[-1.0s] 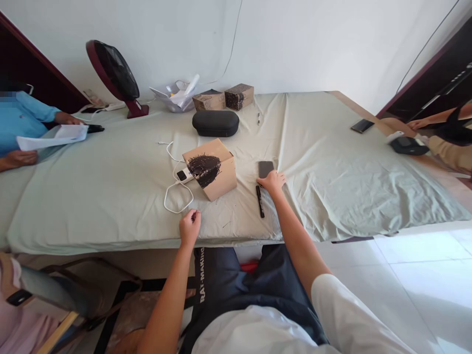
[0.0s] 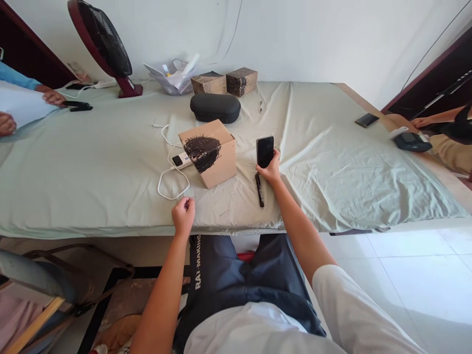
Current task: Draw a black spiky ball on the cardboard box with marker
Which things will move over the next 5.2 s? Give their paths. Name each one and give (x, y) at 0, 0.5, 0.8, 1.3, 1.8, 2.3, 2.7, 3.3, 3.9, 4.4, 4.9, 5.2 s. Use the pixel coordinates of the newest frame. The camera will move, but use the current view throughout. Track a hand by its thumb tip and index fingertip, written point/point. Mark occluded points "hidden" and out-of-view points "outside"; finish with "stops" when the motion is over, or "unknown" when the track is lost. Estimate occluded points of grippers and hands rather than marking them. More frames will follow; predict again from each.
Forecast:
right hand: (257, 166)/(272, 149) (258, 163)/(274, 148) (257, 164)/(273, 148) (256, 163)/(274, 147) (255, 164)/(272, 148) (255, 164)/(271, 148) (256, 165)/(271, 147) (256, 166)/(265, 159) (267, 161)/(269, 162) (269, 160)/(272, 159) (272, 165)/(270, 155) (269, 166)/(264, 163)

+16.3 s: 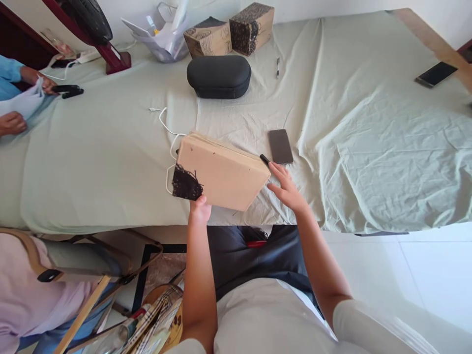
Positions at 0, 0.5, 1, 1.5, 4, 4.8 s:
cardboard box with black spiky drawing: (220, 173) (235, 192) (237, 214) (242, 201) (254, 136) (238, 145)
black marker pen: (266, 161) (268, 171) (273, 190) hidden (279, 175) (276, 175)
left hand: (205, 198)/(210, 184) (211, 227)/(198, 208) (208, 231)/(200, 219) (191, 224)/(200, 196) (224, 172)/(202, 132) (219, 162)/(196, 136)

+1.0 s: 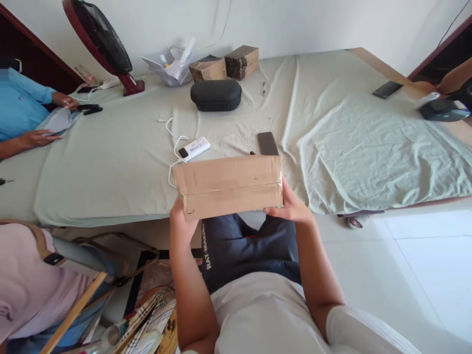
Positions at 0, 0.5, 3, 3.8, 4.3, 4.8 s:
cardboard box with black spiky drawing: (229, 186) (233, 174) (244, 132) (231, 141) (220, 138) (209, 138)
black marker pen: (252, 153) hidden (264, 160) (263, 162) hidden hidden
left hand: (205, 206)/(198, 198) (190, 192)/(199, 177) (219, 162)/(202, 132) (215, 156)/(197, 134) (205, 155)/(213, 139) unknown
right hand: (270, 211)/(267, 162) (274, 192)/(274, 166) (261, 147)/(258, 127) (256, 142)/(256, 126) (242, 156)/(254, 127) (247, 147)/(243, 140)

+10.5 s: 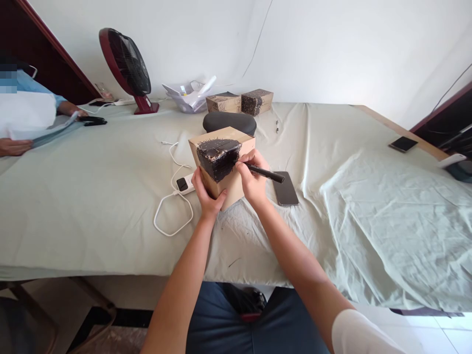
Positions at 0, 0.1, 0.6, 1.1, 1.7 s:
cardboard box with black spiky drawing: (221, 162) (221, 162) (225, 165) (231, 169) (232, 166)
black marker pen: (261, 172) (264, 169) (280, 151) (267, 153) (279, 145)
left hand: (230, 188)/(197, 167) (230, 188)/(197, 167) (229, 194)/(202, 168) (237, 202)/(211, 174) (236, 201)/(210, 173)
right hand: (236, 161)/(241, 166) (240, 159)/(245, 165) (257, 148)/(259, 154) (241, 149)/(242, 159) (261, 146)/(263, 155)

